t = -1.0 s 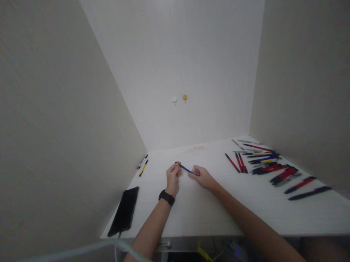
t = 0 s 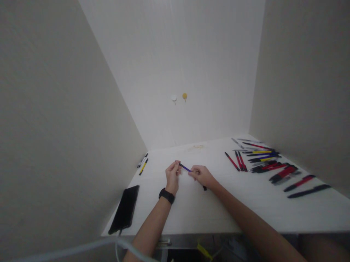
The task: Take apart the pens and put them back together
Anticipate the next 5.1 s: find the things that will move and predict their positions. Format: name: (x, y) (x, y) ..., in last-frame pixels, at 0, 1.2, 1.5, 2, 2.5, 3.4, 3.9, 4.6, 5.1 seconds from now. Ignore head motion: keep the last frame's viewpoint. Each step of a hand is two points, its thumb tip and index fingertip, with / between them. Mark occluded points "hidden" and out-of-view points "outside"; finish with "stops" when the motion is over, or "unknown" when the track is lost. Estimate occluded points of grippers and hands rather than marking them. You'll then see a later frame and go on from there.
blue pen barrel: (188, 170) (188, 167) (192, 168) (193, 168) (195, 167) (200, 173) (201, 174) (202, 171) (203, 170)
black pen grip tip: (179, 164) (180, 163) (181, 164) (182, 164) (180, 162) (178, 174) stops
thin ink refill: hidden hidden hidden hidden (189, 165) (192, 171) (193, 170) (193, 167) (195, 166)
left hand: (178, 161)/(181, 163) (183, 163)/(184, 162) (183, 163)/(182, 167) (184, 163)/(184, 164) (178, 161)/(178, 162) (179, 171)/(178, 170) (173, 164)/(176, 161) (174, 166)/(177, 165) (174, 173)/(175, 171)
right hand: (189, 174)/(192, 176) (192, 170)/(192, 174) (191, 170)/(191, 171) (193, 170)/(193, 171) (195, 166)/(192, 169) (195, 170)/(199, 173) (195, 169)/(199, 174) (196, 168)/(199, 172) (197, 168)/(202, 172)

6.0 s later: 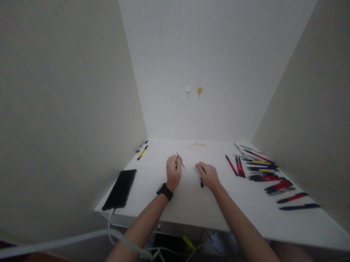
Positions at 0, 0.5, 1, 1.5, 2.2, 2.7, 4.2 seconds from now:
blue pen barrel: (203, 170) (202, 163) (203, 162) (201, 167) (197, 170) stops
thin ink refill: (180, 160) (188, 163) (187, 170) stops
left hand: (181, 158)/(184, 162) (190, 164)/(189, 163) (181, 158)/(181, 158) (161, 152)/(163, 153) (171, 164)/(173, 163) (176, 163)/(177, 162) (173, 161)/(174, 162)
right hand: (196, 164)/(198, 171) (201, 161)/(198, 161) (201, 163)/(199, 159) (199, 168)/(195, 164) (203, 162)/(201, 166) (201, 187)/(201, 183) (198, 173)/(197, 172)

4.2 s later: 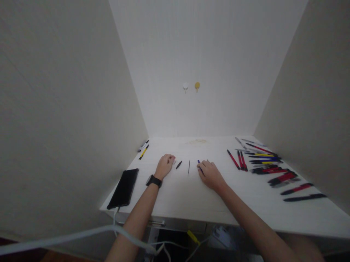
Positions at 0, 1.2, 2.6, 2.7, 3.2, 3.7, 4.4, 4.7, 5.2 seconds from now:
left hand: (174, 159)/(175, 159) (171, 160)/(174, 160) (171, 160)/(174, 160) (171, 161)/(174, 160) (169, 156)/(171, 158) (169, 155)/(170, 158) (170, 160)/(168, 162) (170, 161)/(168, 162) (168, 160)/(166, 164)
right hand: (199, 169)/(198, 168) (205, 167)/(204, 166) (205, 167)/(204, 167) (205, 169)/(203, 168) (184, 160)/(186, 158) (184, 158)/(187, 159) (214, 163)/(216, 165) stops

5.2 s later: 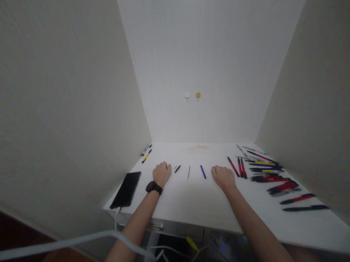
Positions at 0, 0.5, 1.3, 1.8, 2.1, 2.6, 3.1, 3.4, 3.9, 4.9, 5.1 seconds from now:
left hand: (169, 165)/(167, 169) (170, 165)/(168, 169) (169, 163)/(168, 167) (169, 163)/(168, 165) (177, 167)/(174, 169) (180, 170)/(177, 173) (165, 161)/(163, 165) (161, 165)/(162, 165) (163, 164)/(162, 166) (164, 163)/(164, 166) (168, 164)/(168, 166)
right hand: (214, 168)/(217, 173) (215, 168)/(217, 173) (183, 170)/(181, 170) (189, 171)/(188, 171) (192, 179)/(188, 179) (193, 180)/(192, 182) (222, 161)/(223, 165) (223, 162)/(225, 166) stops

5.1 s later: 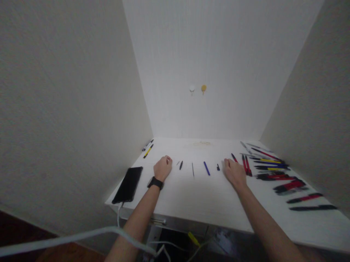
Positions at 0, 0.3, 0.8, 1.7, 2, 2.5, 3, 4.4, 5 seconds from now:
small pen spring: (178, 163) (178, 163) (178, 163) (184, 162) (187, 161) (189, 165) (190, 165) (191, 167) hidden
left hand: (170, 160)/(170, 162) (171, 162)/(172, 163) (169, 161)/(170, 161) (182, 160)/(181, 162) (184, 161)/(185, 162) (187, 163)/(188, 164) (187, 163)/(188, 165) (189, 166)/(191, 167) (183, 161)/(184, 161)
right hand: (226, 160)/(226, 165) (225, 159)/(225, 164) (186, 163)/(189, 164) (202, 161)/(201, 164) (196, 164)/(196, 165) (195, 165)/(194, 166) (194, 165)/(194, 167) (192, 167)/(193, 173) (206, 165)/(208, 167)

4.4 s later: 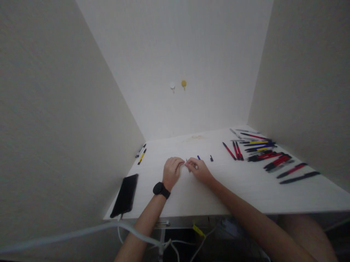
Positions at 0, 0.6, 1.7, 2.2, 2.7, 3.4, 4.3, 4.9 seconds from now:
blue pen barrel: (199, 158) (200, 160) (188, 162) (193, 157) (199, 152) (199, 152) (187, 162) (193, 156)
thin ink refill: (188, 165) (188, 165) (188, 165) (188, 165) (186, 164) (179, 161) (178, 161) (192, 148)
left hand: (182, 163)/(184, 164) (176, 160)/(178, 160) (180, 162)/(184, 157) (175, 158)/(177, 156) (193, 172)/(189, 170) (180, 162)/(183, 163) (180, 160)/(180, 161) (175, 157)/(177, 162)
right hand: (185, 164)/(188, 169) (200, 158)/(202, 160) (191, 162)/(190, 163) (194, 158)/(193, 158) (201, 153)/(201, 153) (201, 153)/(200, 153) (190, 163)/(187, 164) (194, 159)/(193, 160)

